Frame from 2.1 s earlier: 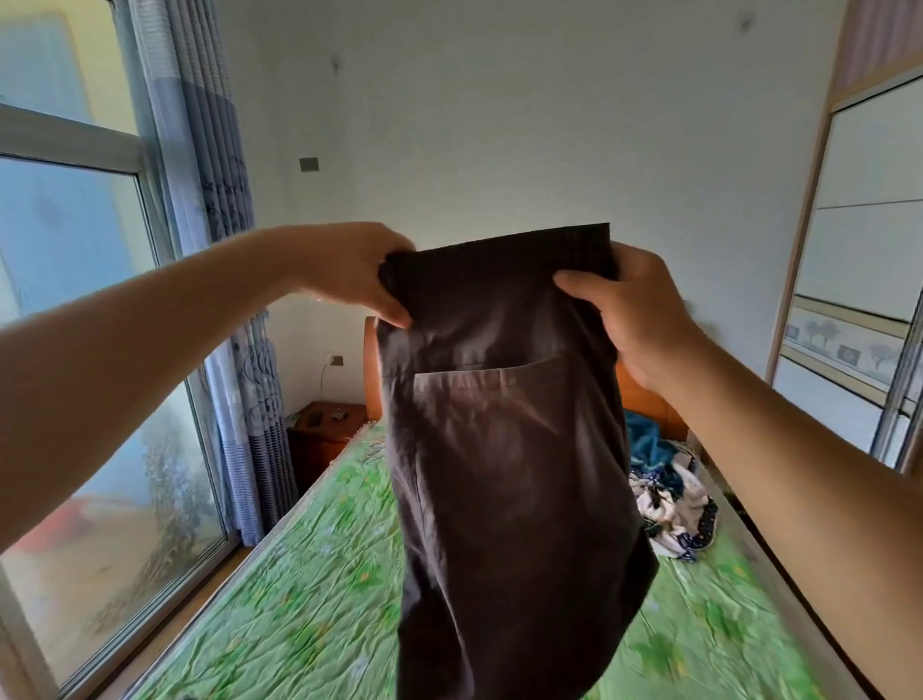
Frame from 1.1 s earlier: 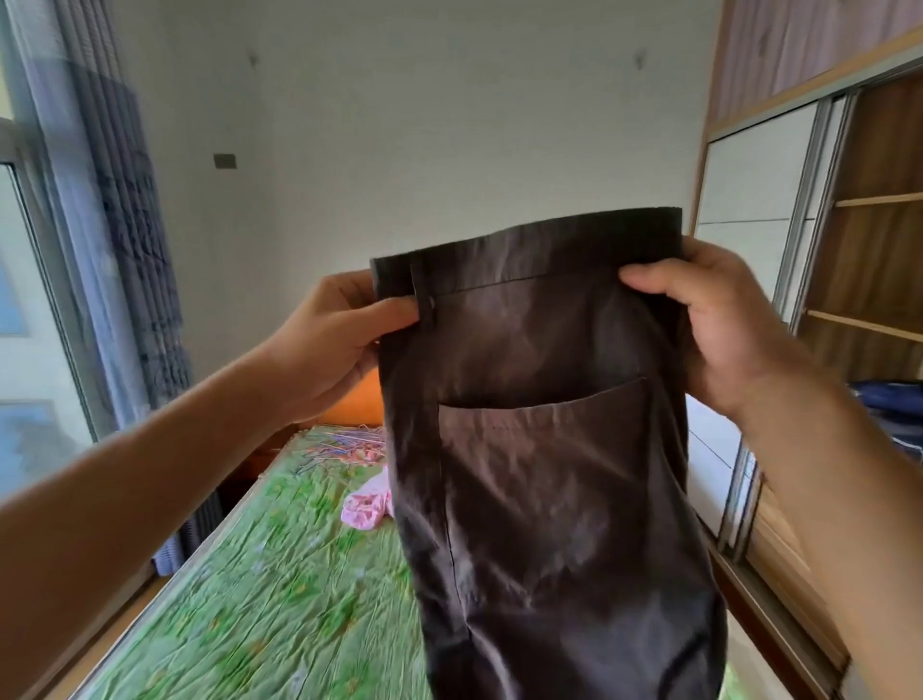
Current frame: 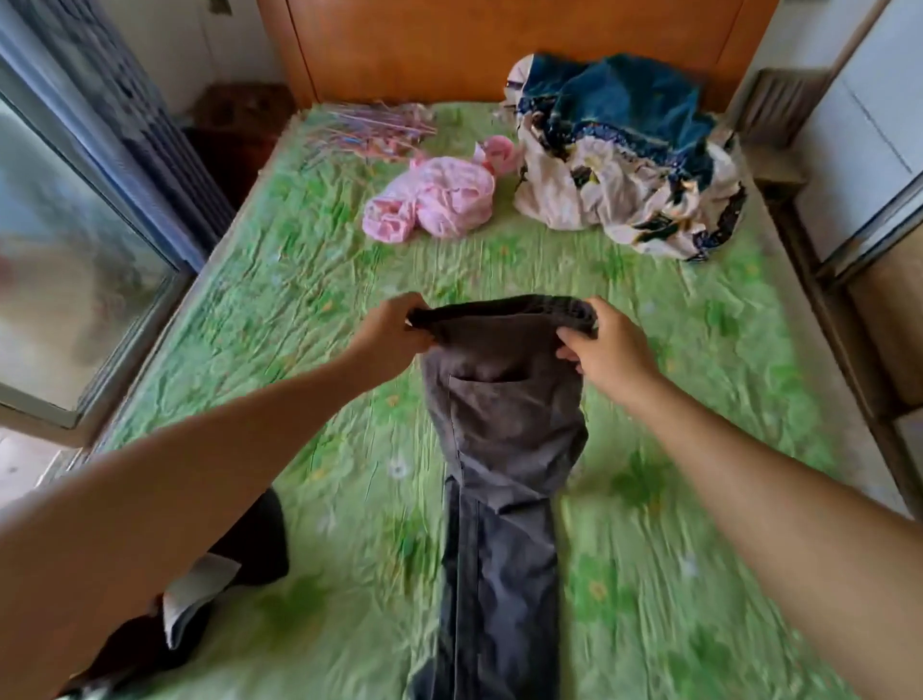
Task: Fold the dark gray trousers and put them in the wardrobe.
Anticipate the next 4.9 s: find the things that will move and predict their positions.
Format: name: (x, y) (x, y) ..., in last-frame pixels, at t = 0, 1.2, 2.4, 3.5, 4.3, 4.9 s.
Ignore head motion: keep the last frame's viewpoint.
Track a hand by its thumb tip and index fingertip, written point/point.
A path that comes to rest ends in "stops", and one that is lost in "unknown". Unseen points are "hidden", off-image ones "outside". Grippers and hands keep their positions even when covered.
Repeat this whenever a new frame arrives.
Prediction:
dark gray trousers: (502, 483) (499, 490) (483, 567) (489, 538) (501, 566) (496, 527)
left hand: (426, 347)/(426, 329) (466, 677)/(460, 668) outside (455, 579)/(456, 575) outside (456, 533)/(453, 516)
right hand: (558, 331)/(570, 311) (522, 628)/(535, 610) outside (522, 579)/(521, 577) outside (519, 528)/(535, 508)

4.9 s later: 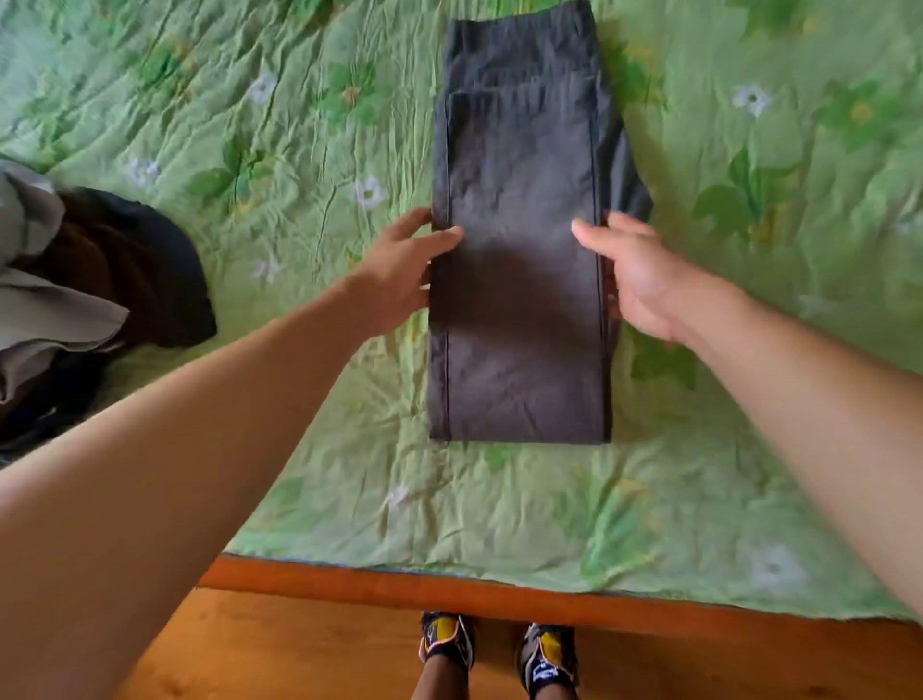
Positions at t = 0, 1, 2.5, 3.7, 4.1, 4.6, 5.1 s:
dark gray trousers: (526, 231) (537, 339) (539, 323) (538, 324) (539, 315) (537, 307) (546, 302)
left hand: (459, 237)/(453, 221) (454, 492)/(458, 491) (497, 208)/(488, 160) (550, 326)/(539, 273) (552, 328)/(540, 276) (554, 327)/(542, 274) (525, 387)/(511, 332)
right hand: (568, 221)/(589, 211) (566, 497)/(571, 497) (520, 214)/(535, 171) (640, 321)/(636, 279) (647, 313)/(640, 284) (607, 298)/(607, 259) (559, 412)/(584, 360)

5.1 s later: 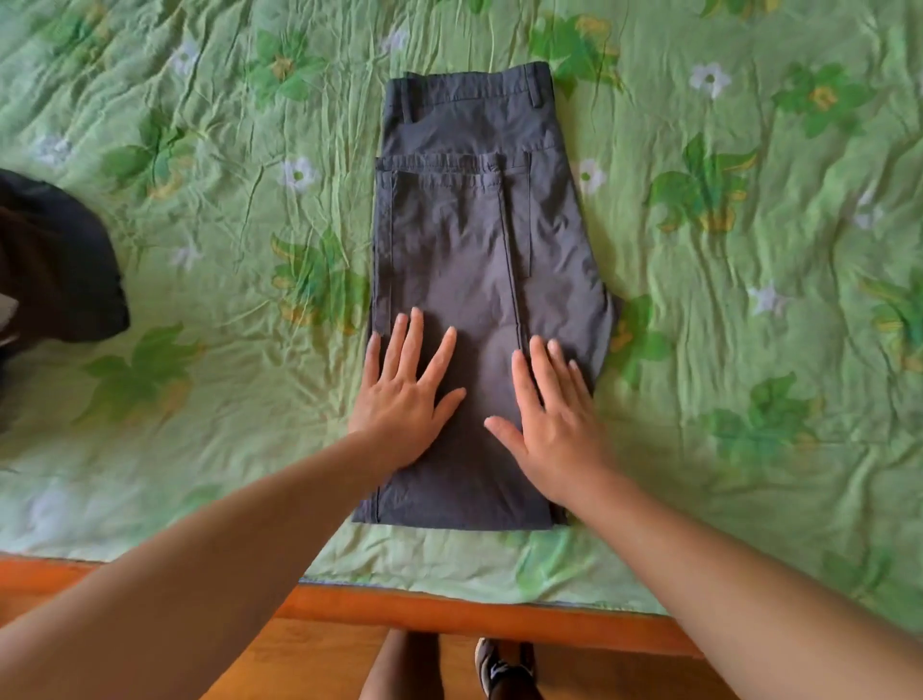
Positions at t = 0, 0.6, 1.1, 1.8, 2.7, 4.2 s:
dark gray trousers: (483, 296) (479, 307) (476, 306) (477, 314) (473, 290) (454, 194)
left hand: (461, 387)/(448, 327) (393, 446)/(371, 413) (404, 439)/(396, 419) (395, 197)/(399, 198) (386, 256)/(378, 251) (338, 220)/(355, 225)
right hand: (494, 414)/(525, 358) (508, 436)/(540, 395) (492, 438)/(520, 413) (484, 223)/(482, 214) (513, 268)/(523, 270) (539, 191)/(537, 213)

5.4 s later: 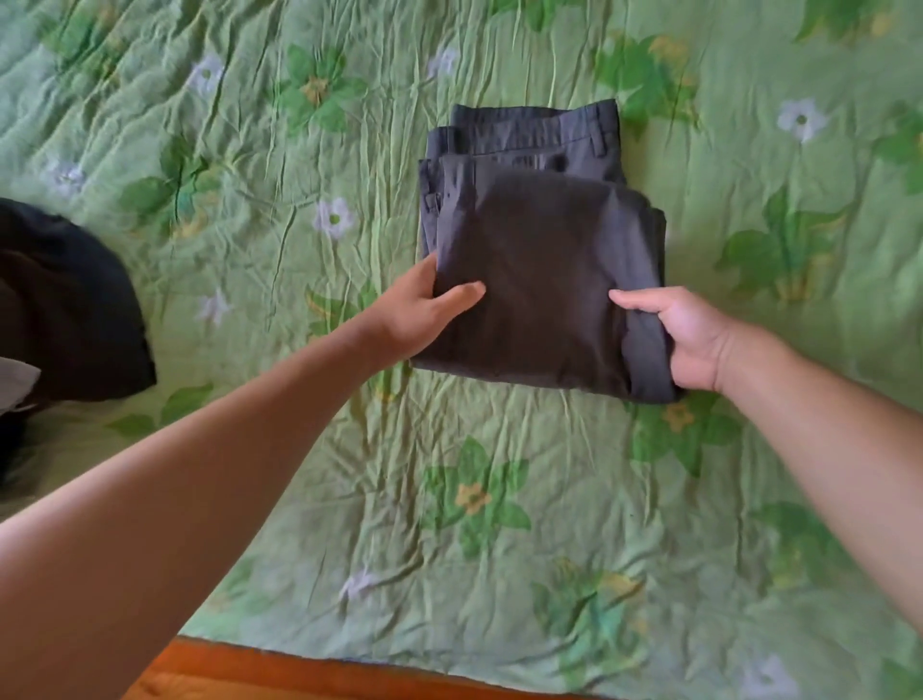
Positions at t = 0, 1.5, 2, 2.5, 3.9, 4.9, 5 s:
dark gray trousers: (545, 260) (524, 335) (524, 329) (597, 17) (546, 275) (567, 331) (562, 331)
left hand: (481, 288)/(487, 265) (442, 305)/(408, 282) (457, 238)/(424, 244) (457, 86)/(468, 2) (504, 234)/(490, 171) (474, 348)/(452, 324) (475, 351)/(426, 292)
right hand: (607, 300)/(578, 311) (582, 290)/(613, 261) (574, 256)/(595, 248) (720, 27)/outside (571, 243)/(596, 185) (646, 337)/(651, 313) (643, 337)/(668, 276)

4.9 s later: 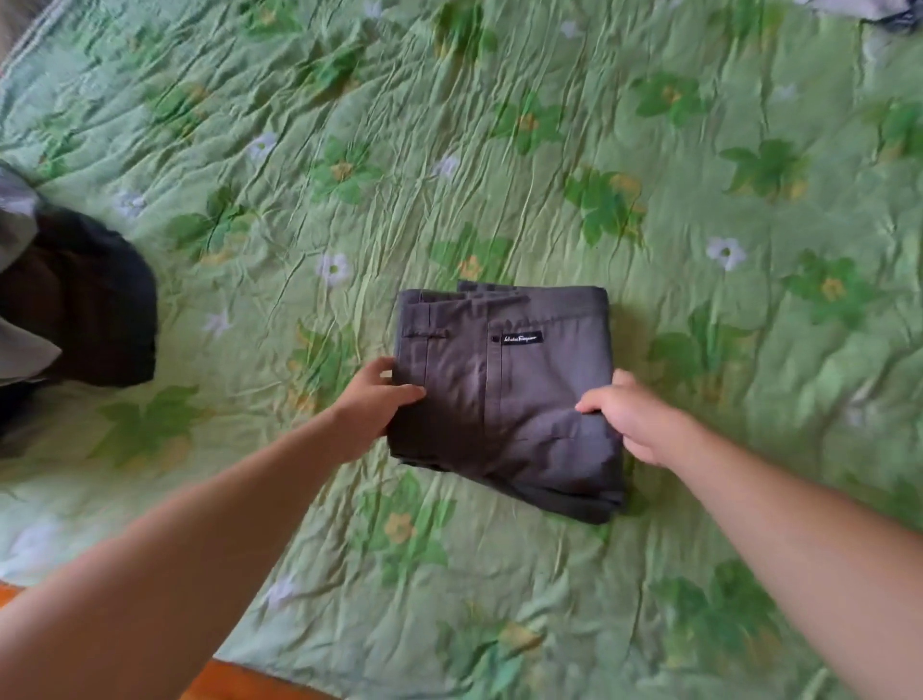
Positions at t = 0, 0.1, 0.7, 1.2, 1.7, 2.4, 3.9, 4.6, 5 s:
dark gray trousers: (508, 393) (505, 393) (641, 504) hidden hidden hidden hidden hidden hidden
left hand: (424, 393)/(412, 370) (426, 396)/(395, 340) (502, 436)/(543, 332) unknown
right hand: (575, 409)/(586, 390) (574, 409)/(605, 361) (776, 554)/(754, 445) unknown

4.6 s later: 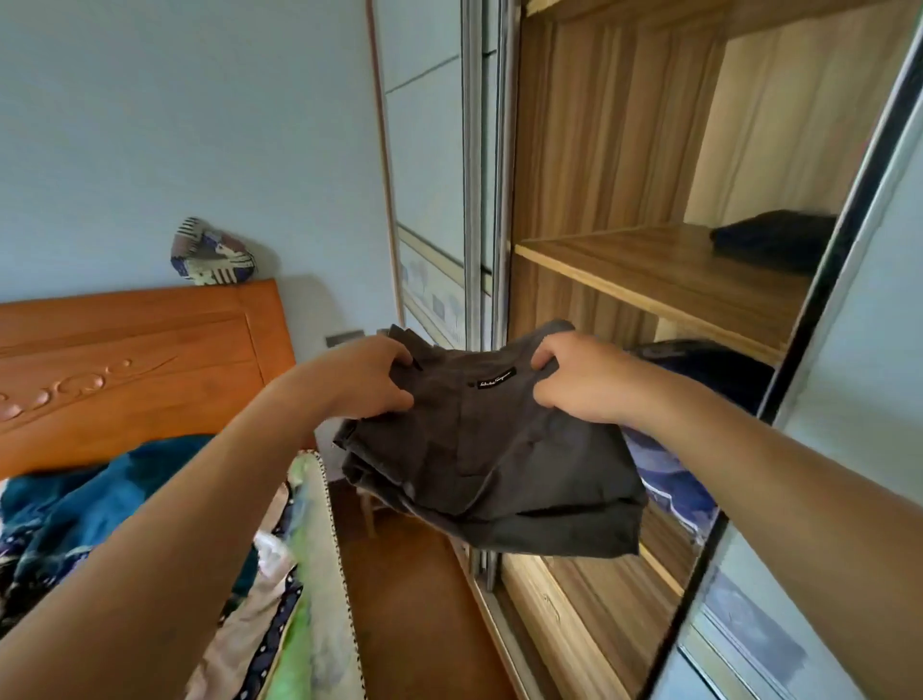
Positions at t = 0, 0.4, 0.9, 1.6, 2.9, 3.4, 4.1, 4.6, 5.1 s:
dark gray trousers: (490, 447) (523, 322) (611, 288) (708, 269) (851, 263) (821, 234) (821, 234) (821, 234) hidden
left hand: (408, 397)/(414, 356) (457, 274)/(470, 249) (560, 241)/(578, 225) (659, 227)/(681, 214) (842, 220)/(854, 217) (768, 228)/(779, 217) (622, 253)/(626, 258) (631, 304)/(634, 303) (612, 604)/(650, 623)
right hand: (549, 392)/(544, 377) (576, 274)/(584, 263) (661, 240)/(679, 231) (783, 231)/(773, 239) (863, 229)/outside (787, 240)/(852, 238) (672, 278)/(698, 291) (627, 385)/(644, 404) outside

